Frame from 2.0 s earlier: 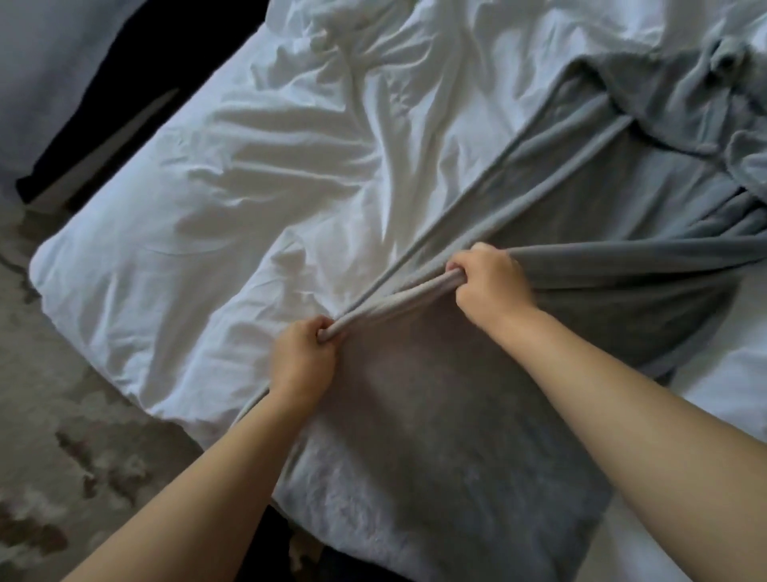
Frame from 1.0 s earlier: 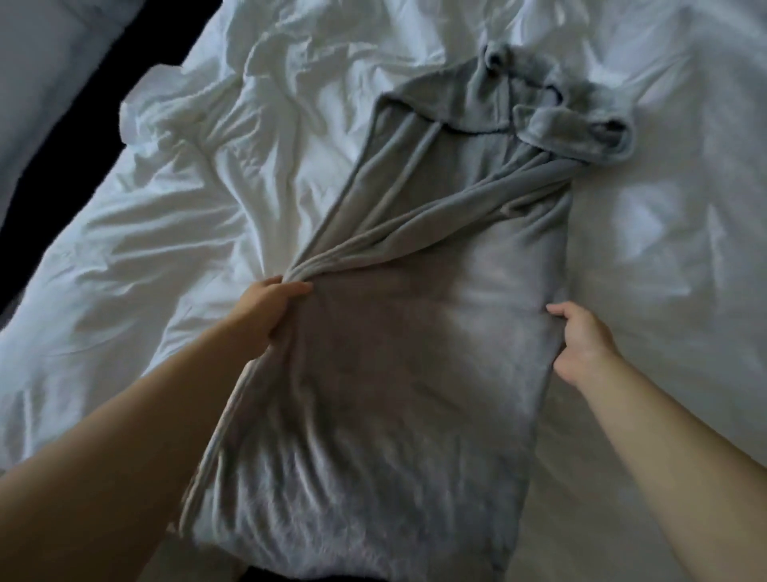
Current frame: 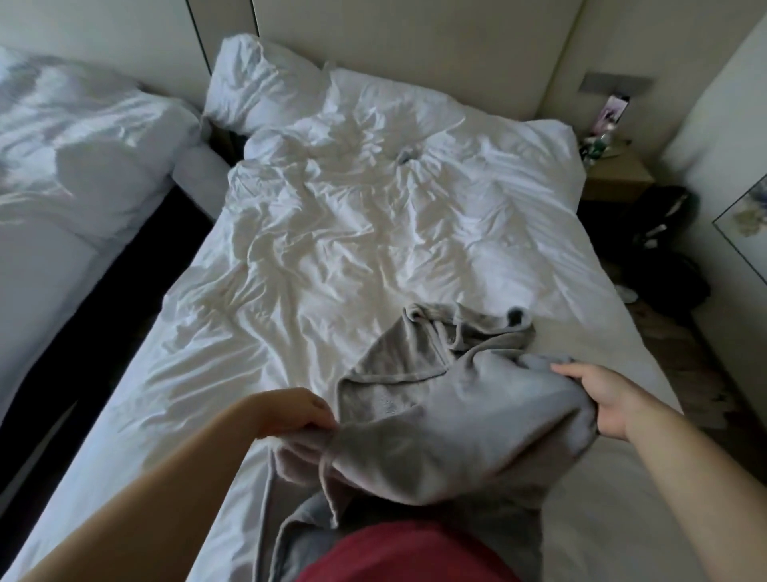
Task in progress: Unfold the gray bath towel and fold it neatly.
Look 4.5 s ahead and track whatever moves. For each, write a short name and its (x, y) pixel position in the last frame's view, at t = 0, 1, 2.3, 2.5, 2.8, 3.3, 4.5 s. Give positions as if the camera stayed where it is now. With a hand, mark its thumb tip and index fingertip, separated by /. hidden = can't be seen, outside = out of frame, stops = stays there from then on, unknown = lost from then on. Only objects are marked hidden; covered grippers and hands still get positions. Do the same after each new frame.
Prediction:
gray bath towel: (437, 432) (432, 435) (417, 376) (433, 370) (433, 337) (413, 444) (404, 446)
left hand: (337, 424)/(332, 434) (302, 348)/(312, 358) (290, 310)/(286, 340) (300, 262)/(307, 277) (273, 231)/(268, 212) (298, 426)/(288, 451) (316, 358)/(331, 373)
right hand: (547, 369)/(535, 378) (573, 344)/(564, 345) (639, 226)/(622, 218) (583, 267)/(577, 280) (621, 208)/(620, 184) (532, 442)/(543, 459) (466, 420)/(458, 418)

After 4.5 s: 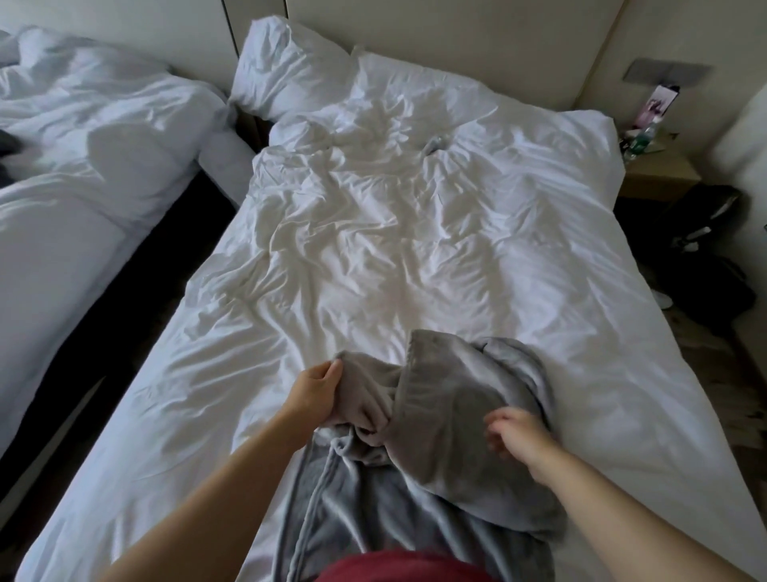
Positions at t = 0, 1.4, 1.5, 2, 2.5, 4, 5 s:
gray bath towel: (425, 456) (453, 387) (447, 389) (399, 384) (400, 345) (421, 432) (474, 381)
left hand: (338, 358)/(352, 375) (497, 225)/(482, 251) (487, 240)/(467, 268) (398, 260)/(411, 271) (320, 213)/(327, 211) (483, 425)/(472, 416) (466, 248)/(515, 241)
right hand: (491, 432)/(482, 429) (465, 239)/(486, 219) (454, 259)/(471, 246) (455, 333)/(437, 324) (501, 237)/(506, 235) (523, 452)/(529, 456) (501, 283)/(488, 212)

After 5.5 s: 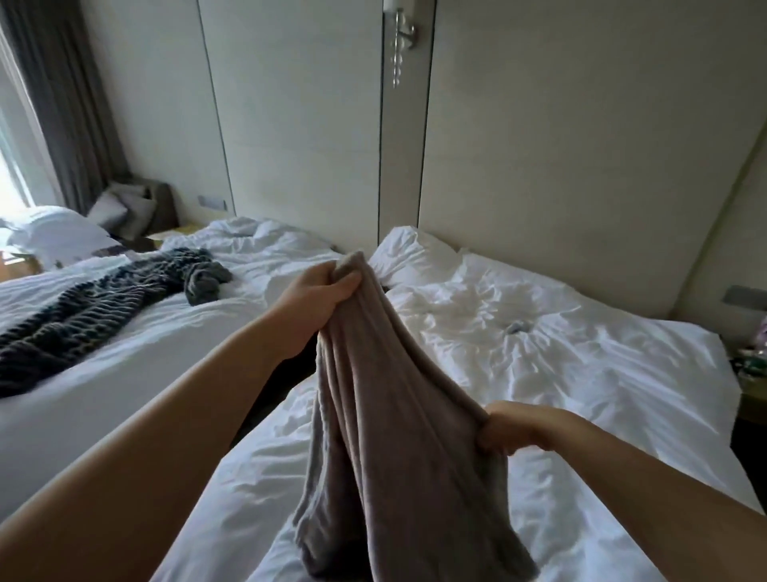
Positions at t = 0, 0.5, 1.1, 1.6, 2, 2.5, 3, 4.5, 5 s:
gray bath towel: (407, 444) (385, 409) (506, 445) outside (483, 508) (492, 442) (464, 534) (459, 556) outside
left hand: (357, 274)/(361, 284) (253, 235)/(263, 250) (353, 289)/(351, 306) (365, 467)/(381, 437) unknown
right hand: (483, 446)/(482, 446) (609, 377)/(598, 384) (673, 401)/(671, 399) outside unknown

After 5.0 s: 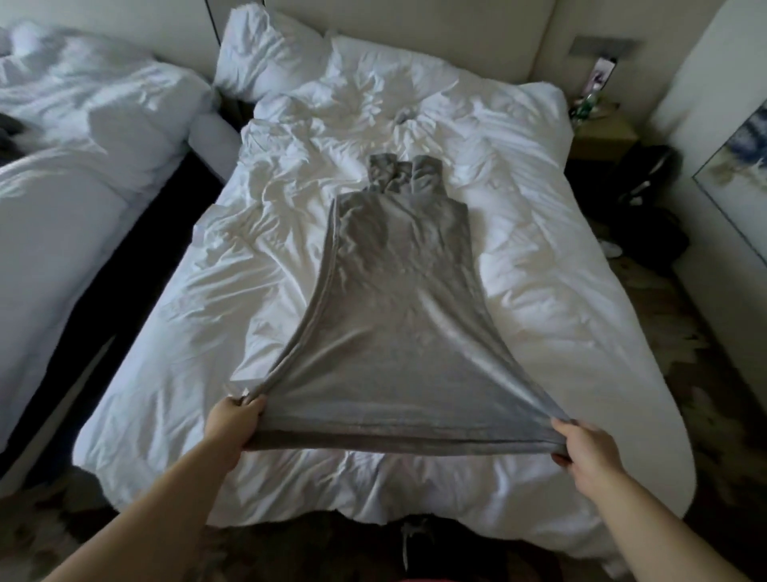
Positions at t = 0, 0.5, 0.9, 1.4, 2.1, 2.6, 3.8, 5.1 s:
gray bath towel: (401, 324) (370, 438) (371, 383) (395, 321) (396, 326) (391, 319) (374, 349) (380, 327)
left hand: (263, 398)/(259, 409) (181, 563)/(166, 536) (202, 482)/(202, 485) (298, 400)/(285, 403) (317, 372)/(313, 369) (303, 351)/(281, 346) (215, 383)/(217, 386) (264, 332)/(268, 335)
right hand: (549, 420)/(552, 423) outside (571, 526)/(571, 526) (508, 417)/(506, 420) (485, 379)/(490, 385) (487, 353)/(497, 367) (534, 439)/(540, 435) (509, 364)/(501, 368)

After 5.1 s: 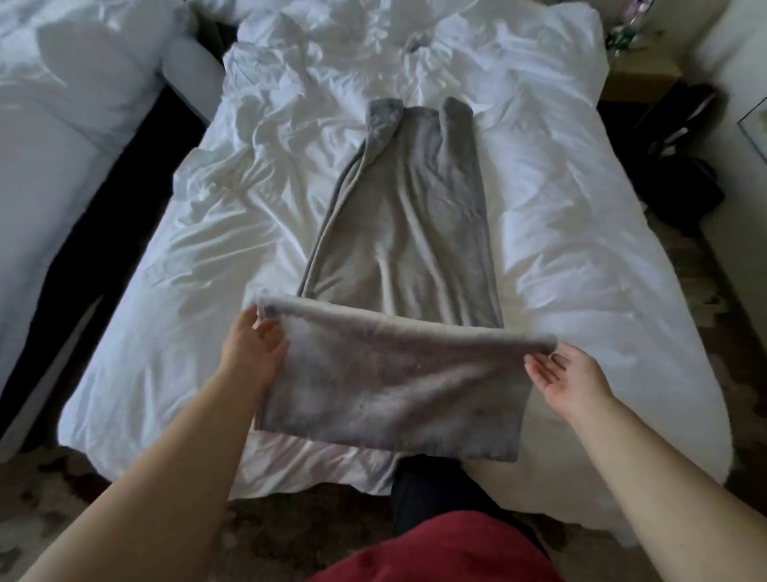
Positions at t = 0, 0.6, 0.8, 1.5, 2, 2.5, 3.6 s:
gray bath towel: (401, 300) (401, 288) (403, 293) (442, 224) (388, 461) (384, 440) (392, 343)
left hand: (263, 306)/(269, 310) (282, 388)/(268, 385) (284, 400)/(281, 422) (246, 227)/(260, 220) (207, 537)/(219, 519) (220, 513)/(231, 506) (285, 427)/(294, 427)
right hand: (552, 344)/(542, 347) (501, 398)/(500, 399) (494, 432)/(495, 453) (662, 293)/(667, 282) outside (570, 572)/(562, 548) (495, 448)/(481, 448)

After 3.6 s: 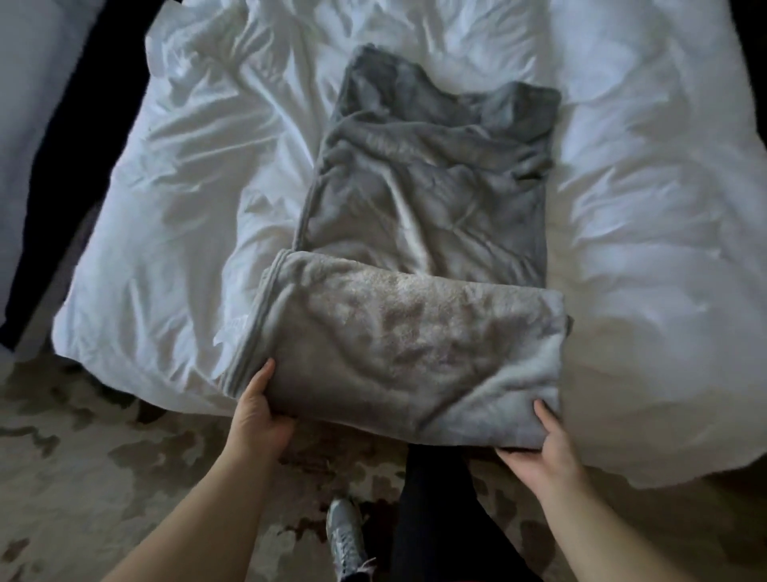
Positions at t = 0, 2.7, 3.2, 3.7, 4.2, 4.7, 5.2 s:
gray bath towel: (413, 270) (436, 285) (408, 364) (430, 255) (425, 223) (420, 230) (401, 358)
left hand: (286, 358)/(296, 357) (290, 371)/(295, 372) (245, 453)/(255, 453) (226, 243)/(240, 242) (314, 261)/(311, 287) (283, 266)/(279, 298) (243, 404)/(243, 425)
right hand: (526, 396)/(507, 393) (586, 415)/(567, 402) (595, 507)/(581, 495) (653, 281)/(616, 281) (548, 299)/(538, 307) (549, 302)/(547, 304) (560, 459)/(545, 471)

